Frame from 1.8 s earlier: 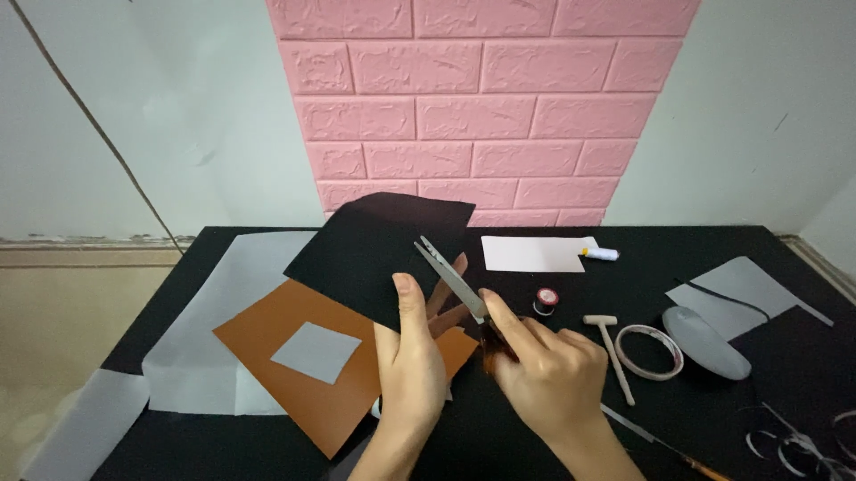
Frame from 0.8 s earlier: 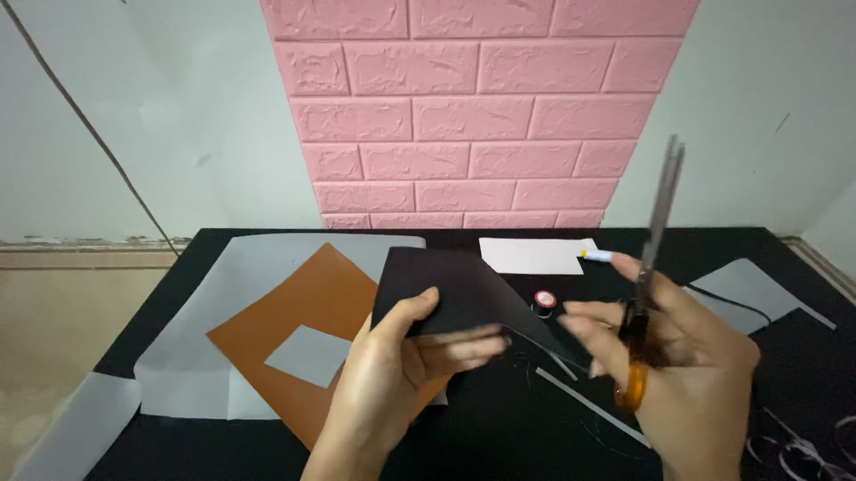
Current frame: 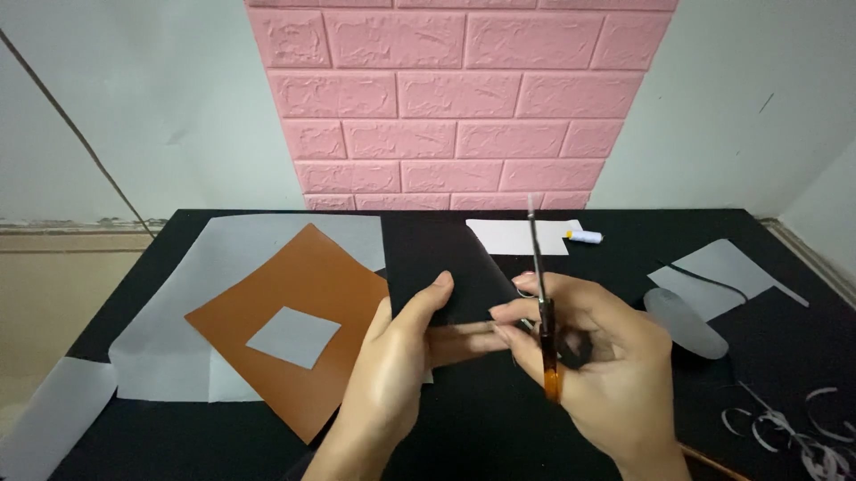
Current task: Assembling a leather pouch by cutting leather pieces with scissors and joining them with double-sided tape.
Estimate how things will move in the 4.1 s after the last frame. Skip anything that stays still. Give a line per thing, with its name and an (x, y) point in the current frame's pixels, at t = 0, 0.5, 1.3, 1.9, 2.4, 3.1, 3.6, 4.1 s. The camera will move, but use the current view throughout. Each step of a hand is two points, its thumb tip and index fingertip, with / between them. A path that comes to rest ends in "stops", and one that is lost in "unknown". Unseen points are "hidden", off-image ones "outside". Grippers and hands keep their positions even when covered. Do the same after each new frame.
black leather pouch piece: (439, 271) (454, 280) (458, 280) (324, 224) (345, 223) (356, 242) (349, 241) (347, 241)
scissors with amber handles: (544, 310) (530, 303) (592, 296) (497, 292) (496, 308) (487, 332) (485, 325) (479, 326)
left hand: (451, 272)/(445, 298) (461, 286)/(407, 303) (458, 285)/(495, 303) (349, 223)/(341, 286) (370, 233)/(392, 254) (371, 262)/(370, 270) (360, 256)/(359, 267) (358, 255)/(355, 270)
right hand: (500, 333)/(518, 285) (501, 341)/(503, 283) (534, 325)/(556, 264) (518, 303)/(497, 276) (540, 314)/(500, 290) (522, 336)/(481, 311) (534, 321)/(486, 305) (530, 325)/(478, 303)

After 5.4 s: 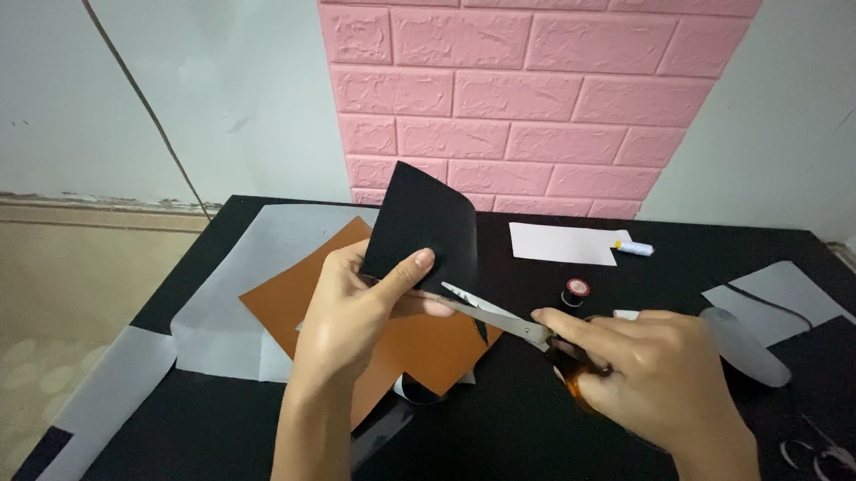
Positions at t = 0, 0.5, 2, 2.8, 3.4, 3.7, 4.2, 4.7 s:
black leather pouch piece: (425, 230) (423, 232) (504, 283) (593, 273) (637, 299) (590, 315) (531, 284) (520, 305)
scissors with amber handles: (543, 337) (540, 333) (622, 363) stops
left hand: (432, 252)/(438, 268) (432, 250)/(432, 270) (470, 294)/(452, 305) (526, 280)/(504, 224) (655, 398)/(642, 321) (550, 304)/(545, 255) (507, 274)/(493, 313) (501, 264)/(495, 248)
right hand: (582, 348)/(540, 313) (590, 331)/(544, 314) (564, 291)/(556, 281) (764, 248)/(630, 239) (657, 268)/(597, 213) (608, 276)/(551, 236) (558, 293)/(556, 304) (557, 297)/(541, 290)

